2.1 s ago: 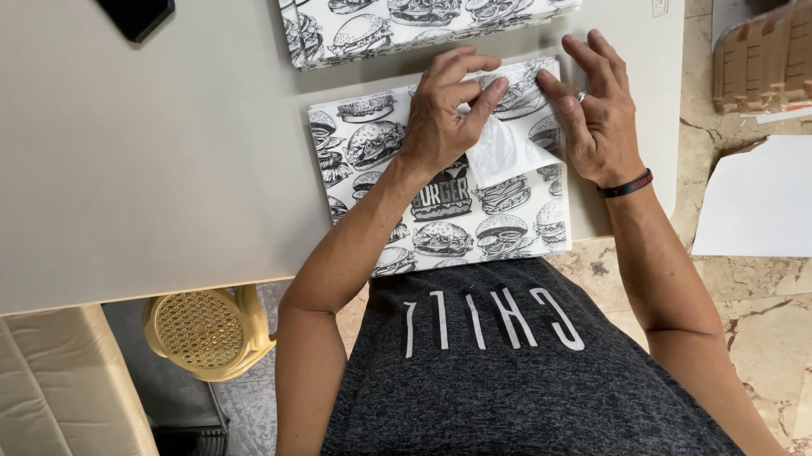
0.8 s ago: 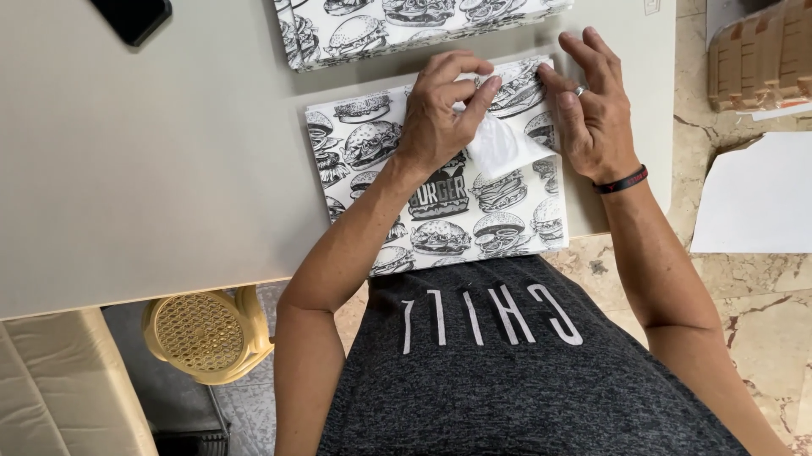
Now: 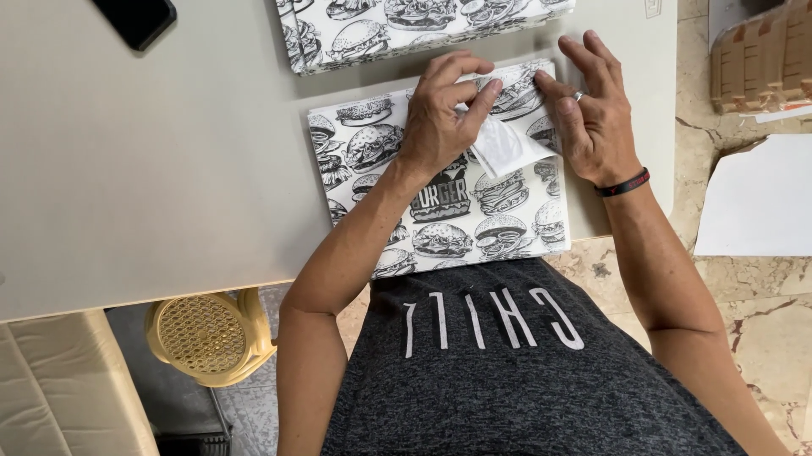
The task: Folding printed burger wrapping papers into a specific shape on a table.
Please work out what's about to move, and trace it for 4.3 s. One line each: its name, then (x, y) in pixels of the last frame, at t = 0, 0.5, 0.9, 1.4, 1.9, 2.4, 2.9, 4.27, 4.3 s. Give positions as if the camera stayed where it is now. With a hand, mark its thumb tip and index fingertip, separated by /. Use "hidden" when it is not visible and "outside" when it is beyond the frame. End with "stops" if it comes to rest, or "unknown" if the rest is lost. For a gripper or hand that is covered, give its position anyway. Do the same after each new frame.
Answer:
left hand: (496, 89)/(487, 110) (492, 91)/(479, 109) (489, 86)/(481, 102) (492, 89)/(481, 106) (487, 86)/(479, 104) (489, 86)/(477, 92) (494, 89)/(483, 109) stops
right hand: (565, 100)/(540, 77) (581, 98)/(552, 64) (570, 96)/(542, 75) (580, 98)/(550, 65) (567, 98)/(543, 73) (583, 98)/(548, 68) (561, 103)/(533, 80) (571, 98)/(541, 76) (569, 99)/(540, 76)

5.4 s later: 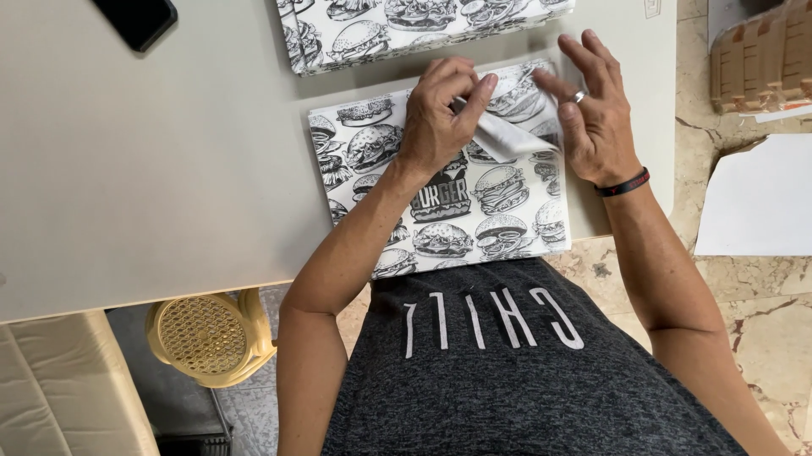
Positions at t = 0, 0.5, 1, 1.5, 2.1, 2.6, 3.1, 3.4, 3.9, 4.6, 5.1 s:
left hand: (490, 85)/(482, 98) (493, 88)/(481, 112) (487, 82)/(480, 83) (491, 86)/(485, 101) (492, 86)/(482, 109) (491, 85)/(483, 102) (490, 85)/(481, 95) (491, 86)/(484, 102) (492, 87)/(485, 96) (493, 88)/(484, 98) (484, 88)/(479, 116)
right hand: (568, 105)/(539, 76) (568, 99)/(541, 79) (584, 93)/(549, 68) (560, 107)/(533, 80) (567, 100)/(539, 78) (577, 95)/(546, 75) (564, 109)/(536, 78) (578, 96)/(545, 74) (560, 111)/(531, 78) (581, 102)/(547, 67) (576, 99)/(543, 72)

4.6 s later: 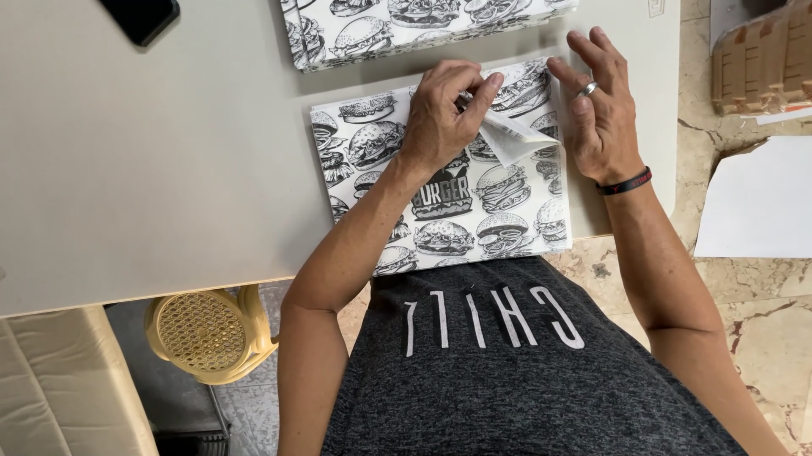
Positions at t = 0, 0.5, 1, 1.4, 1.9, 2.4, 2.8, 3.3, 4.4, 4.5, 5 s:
left hand: (495, 86)/(486, 96) (487, 85)/(481, 114) (499, 86)/(486, 104) (492, 82)/(482, 85) (497, 85)/(486, 107) (496, 88)/(482, 107) (499, 92)/(490, 82) (507, 103)/(504, 88) (512, 122)/(512, 115) (514, 124)/(507, 119) (485, 98)/(494, 116)
right hand: (584, 101)/(550, 65) (578, 97)/(546, 71) (561, 103)/(534, 78) (584, 92)/(552, 61) (562, 100)/(537, 75) (595, 88)/(570, 60) (538, 98)/(549, 109) (521, 105)/(544, 115) (535, 93)/(553, 106) (534, 96)/(551, 106) (552, 118)/(530, 106)

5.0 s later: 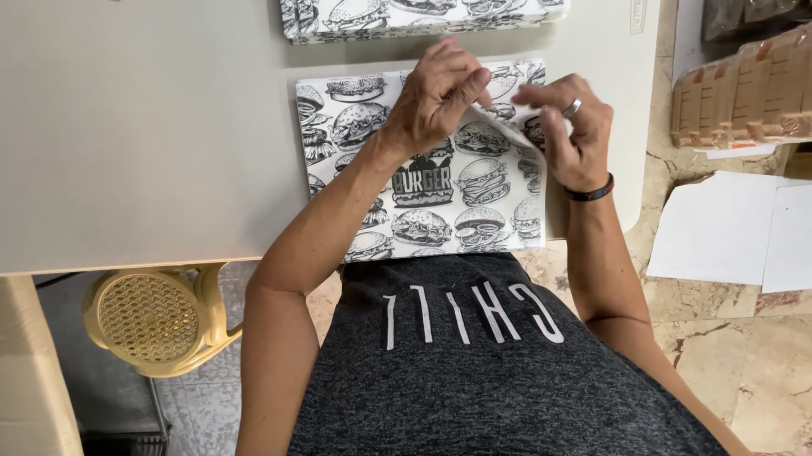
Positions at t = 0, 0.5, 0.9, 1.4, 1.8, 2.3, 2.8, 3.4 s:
left hand: (480, 83)/(484, 107) (497, 88)/(481, 108) (492, 82)/(480, 96) (497, 88)/(478, 103) (492, 76)/(483, 90) (497, 84)/(480, 95) (497, 85)/(478, 104) (494, 78)/(478, 101)
right hand: (543, 109)/(521, 98) (548, 92)/(538, 65) (566, 78)/(565, 50) (567, 79)/(564, 51) (567, 76)/(566, 48) (563, 80)/(559, 53) (557, 79)/(552, 52) (562, 75)/(560, 47)

